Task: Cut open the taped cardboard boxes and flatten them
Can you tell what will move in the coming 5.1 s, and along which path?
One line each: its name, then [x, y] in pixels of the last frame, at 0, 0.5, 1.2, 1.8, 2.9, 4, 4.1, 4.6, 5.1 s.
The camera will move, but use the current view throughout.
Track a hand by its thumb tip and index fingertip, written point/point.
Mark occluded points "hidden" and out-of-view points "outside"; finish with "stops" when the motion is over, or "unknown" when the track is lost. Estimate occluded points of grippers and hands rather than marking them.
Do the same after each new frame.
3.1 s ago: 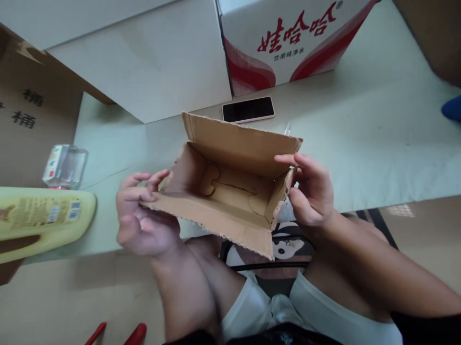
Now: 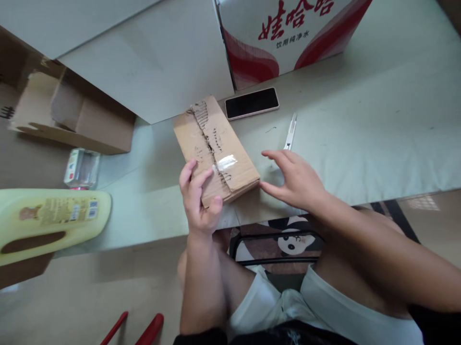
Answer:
small brown taped cardboard box: [215, 151] [220, 154] [215, 143] stops
white utility knife: [291, 133] [286, 141] [290, 141] [250, 178] [249, 175] [245, 172] [245, 171] [252, 166] [281, 153]
left hand: [218, 197]/[212, 172] [221, 211]/[218, 186] [245, 190]/[220, 164] stops
right hand: [261, 182]/[260, 155] [283, 164]/[284, 164] [298, 167]/[284, 169] [261, 213]/[259, 211] [266, 218]/[258, 237] [267, 216]/[270, 231] [267, 210]/[271, 228] [280, 196]/[290, 215] unknown

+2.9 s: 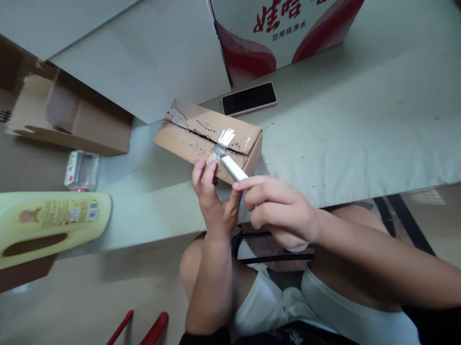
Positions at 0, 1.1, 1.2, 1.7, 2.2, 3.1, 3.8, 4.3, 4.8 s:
small brown taped cardboard box: [209, 139] [208, 139] [208, 139] [209, 140] [208, 142] [188, 148] [225, 150] stops
white utility knife: [236, 171] [238, 168] [238, 166] [247, 161] [277, 149] [305, 137] stops
left hand: [239, 188]/[214, 162] [240, 187]/[216, 162] [241, 186]/[216, 162] [244, 188]/[216, 164] [243, 189]/[215, 162] [176, 200]/[144, 182] [192, 188]/[191, 189] [186, 178]/[177, 178] [173, 179]/[185, 169]
right hand: [263, 216]/[254, 236] [264, 214]/[268, 229] [263, 208]/[269, 226] [277, 193]/[287, 212] unknown

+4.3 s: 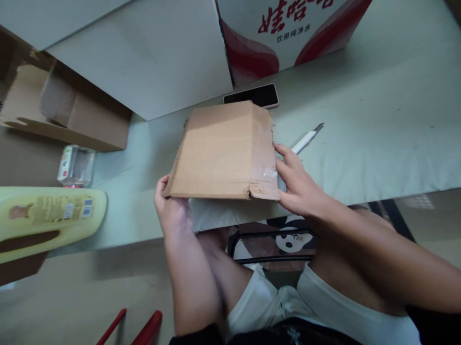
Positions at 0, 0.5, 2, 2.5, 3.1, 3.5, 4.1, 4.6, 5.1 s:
small brown taped cardboard box: [225, 153] [227, 152] [226, 188] [231, 184] [205, 158] [199, 155] outside outside hidden
left hand: [185, 177]/[176, 176] [173, 177]/[185, 167] [159, 176]/[158, 179] [167, 182]/[180, 172] [112, 182]/[142, 159] [147, 174]/[153, 163] [136, 177]/[151, 177] [145, 172]/[158, 174] [124, 190]/[129, 196]
right hand: [264, 185]/[257, 159] [257, 199]/[260, 195] [289, 158]/[286, 164] [290, 151]/[281, 154] [271, 154]/[275, 161] [248, 183]/[254, 187] [443, 158]/outside [366, 64]/[390, 42] [270, 114]/[273, 102]

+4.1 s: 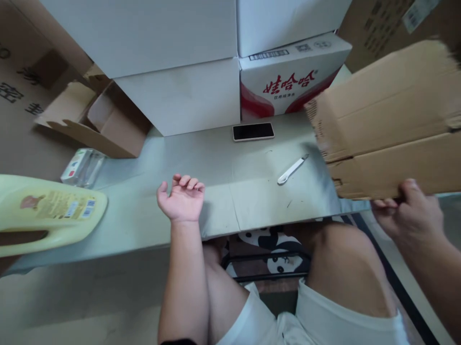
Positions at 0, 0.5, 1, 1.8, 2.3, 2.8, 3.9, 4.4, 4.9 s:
small brown taped cardboard box: [389, 123] [359, 52] hidden hidden hidden hidden hidden hidden hidden
small brown taped cardboard box: [97, 122] [97, 122] [97, 122] [110, 125] [205, 185] [236, 187] [240, 185] [240, 186] [210, 191]
left hand: [160, 178]/[175, 179] [169, 175]/[181, 176] [147, 188]/[154, 192] [118, 203]/[130, 216] [105, 212]/[123, 195] [180, 173]/[184, 167] [199, 165]/[205, 155] [199, 163]/[207, 156] [157, 172]/[174, 163]
right hand: [380, 175]/[404, 189] [331, 119]/[343, 109] [271, 141]/[273, 134] [125, 139]/[113, 131] [228, 175]/[229, 151] [262, 183]/[260, 172] [272, 185]/[267, 183] [281, 184]/[267, 179] [271, 184]/[251, 182]

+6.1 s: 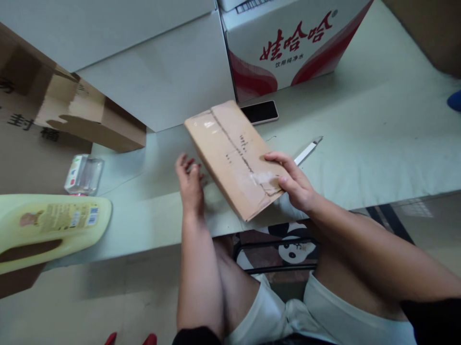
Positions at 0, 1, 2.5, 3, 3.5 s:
small brown taped cardboard box: [234, 160] [212, 177] hidden [220, 168] [219, 169]
white utility knife: [307, 151] [298, 160] [232, 235] [234, 242] [225, 250]
left hand: [196, 164]/[192, 160] [170, 176]/[162, 166] unknown
right hand: [277, 182]/[262, 160] [287, 175]/[288, 167] [280, 290]/[244, 228] [279, 307]/[246, 232] [259, 324]/[236, 250]

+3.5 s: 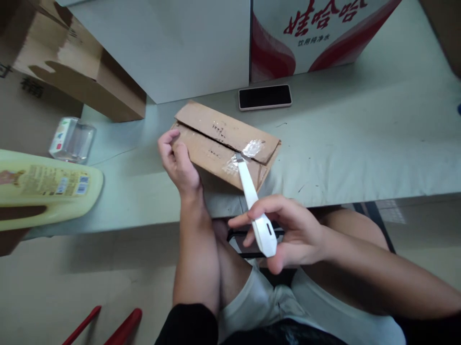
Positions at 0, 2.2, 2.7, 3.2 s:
white utility knife: [256, 206] [256, 212] [262, 214] [270, 214]
right hand: [272, 291]/[249, 220] [261, 257]/[248, 232] [270, 255]/[259, 232] [280, 256]/[259, 232]

